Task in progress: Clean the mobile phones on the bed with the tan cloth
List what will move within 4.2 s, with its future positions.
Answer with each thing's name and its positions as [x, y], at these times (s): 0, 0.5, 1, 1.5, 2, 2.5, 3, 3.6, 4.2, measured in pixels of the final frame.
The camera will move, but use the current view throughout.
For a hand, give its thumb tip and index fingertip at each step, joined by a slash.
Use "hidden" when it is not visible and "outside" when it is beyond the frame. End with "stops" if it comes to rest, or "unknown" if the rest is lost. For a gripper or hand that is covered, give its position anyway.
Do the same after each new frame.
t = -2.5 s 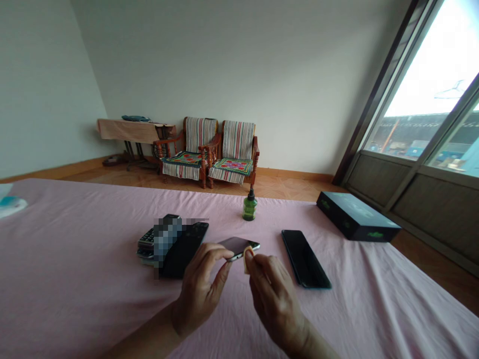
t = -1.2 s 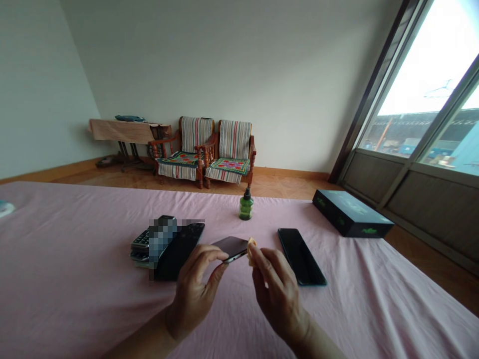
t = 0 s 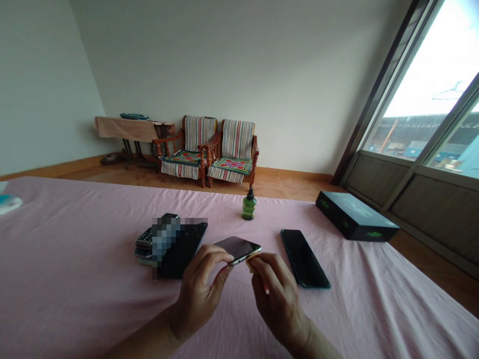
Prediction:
silver smartphone: [237, 248] [238, 249] [237, 255] [236, 260] [235, 257] [233, 262] [234, 263] stops
tan cloth: [251, 260] [250, 260] [249, 266] [247, 274] [242, 274] [244, 277] [249, 297] [250, 297] [250, 292]
left hand: [228, 263]/[234, 264] [230, 264]/[235, 265] [219, 267]/[225, 266] [216, 269]/[221, 268] [220, 274]/[227, 274] [219, 279]/[225, 276] [217, 274]/[222, 273] [220, 281]/[225, 278] [222, 283]/[227, 280]
right hand: [261, 272]/[247, 262] [260, 275]/[247, 261] [256, 275]/[240, 268] [256, 286]/[244, 273] [251, 289]/[238, 273] [251, 290]/[242, 269] [257, 295]/[246, 287] [256, 294]/[246, 288] [254, 289]/[245, 282]

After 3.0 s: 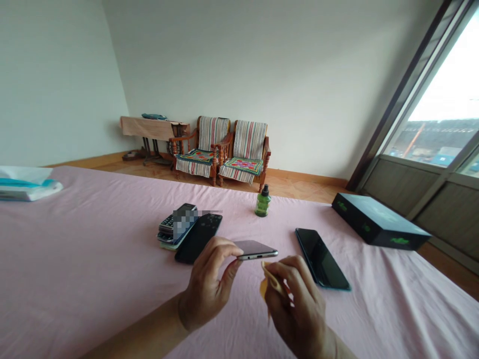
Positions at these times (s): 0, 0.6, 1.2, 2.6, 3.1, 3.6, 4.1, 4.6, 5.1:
tan cloth: [269, 282] [270, 282] [270, 277] [268, 273] [266, 272] [262, 272] [270, 266] [260, 271] [274, 265]
left hand: [237, 258]/[242, 257] [240, 265]/[245, 262] [241, 266]/[247, 264] [241, 265]/[247, 263] [242, 263]/[248, 261] [242, 264]/[248, 261] [243, 265]/[248, 263] [244, 265]/[250, 264] [236, 256]/[241, 256]
right hand: [276, 281]/[266, 272] [276, 280]/[266, 272] [274, 275]/[265, 267] [274, 273]/[265, 264] [272, 275]/[262, 268] [269, 278]/[260, 268] [273, 274]/[262, 266] [268, 281]/[256, 269] [281, 264]/[272, 251]

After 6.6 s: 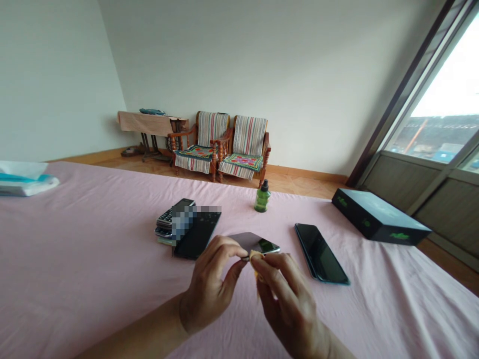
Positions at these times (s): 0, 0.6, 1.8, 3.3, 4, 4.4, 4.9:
silver smartphone: [252, 243] [251, 243] [251, 241] [250, 241] [249, 266] stops
tan cloth: [256, 267] [266, 262] [273, 256] [271, 255] [271, 298] [284, 285] [261, 318]
left hand: [242, 261]/[247, 260] [240, 257]/[244, 255] [237, 250]/[241, 251] [236, 251]/[241, 250] [253, 300]/[266, 298] [259, 310]/[272, 307] [252, 306]/[268, 295]
right hand: [264, 276]/[252, 261] [273, 270]/[262, 253] [282, 254]/[273, 242] [278, 261]/[267, 240] [256, 268]/[254, 269] [266, 255]/[265, 260] [248, 292]/[249, 280]

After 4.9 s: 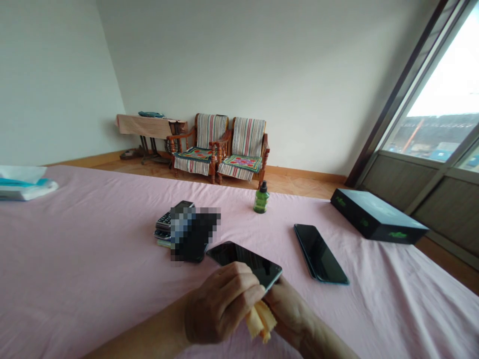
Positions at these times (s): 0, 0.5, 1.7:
silver smartphone: [245, 264] [261, 255] [249, 249]
tan cloth: [260, 319] [264, 299] [270, 264]
left hand: [251, 307]/[267, 296] [259, 291]/[268, 289] [238, 264]/[243, 250]
right hand: [247, 293]/[248, 281] [262, 272]/[264, 280] [274, 251]/[265, 244]

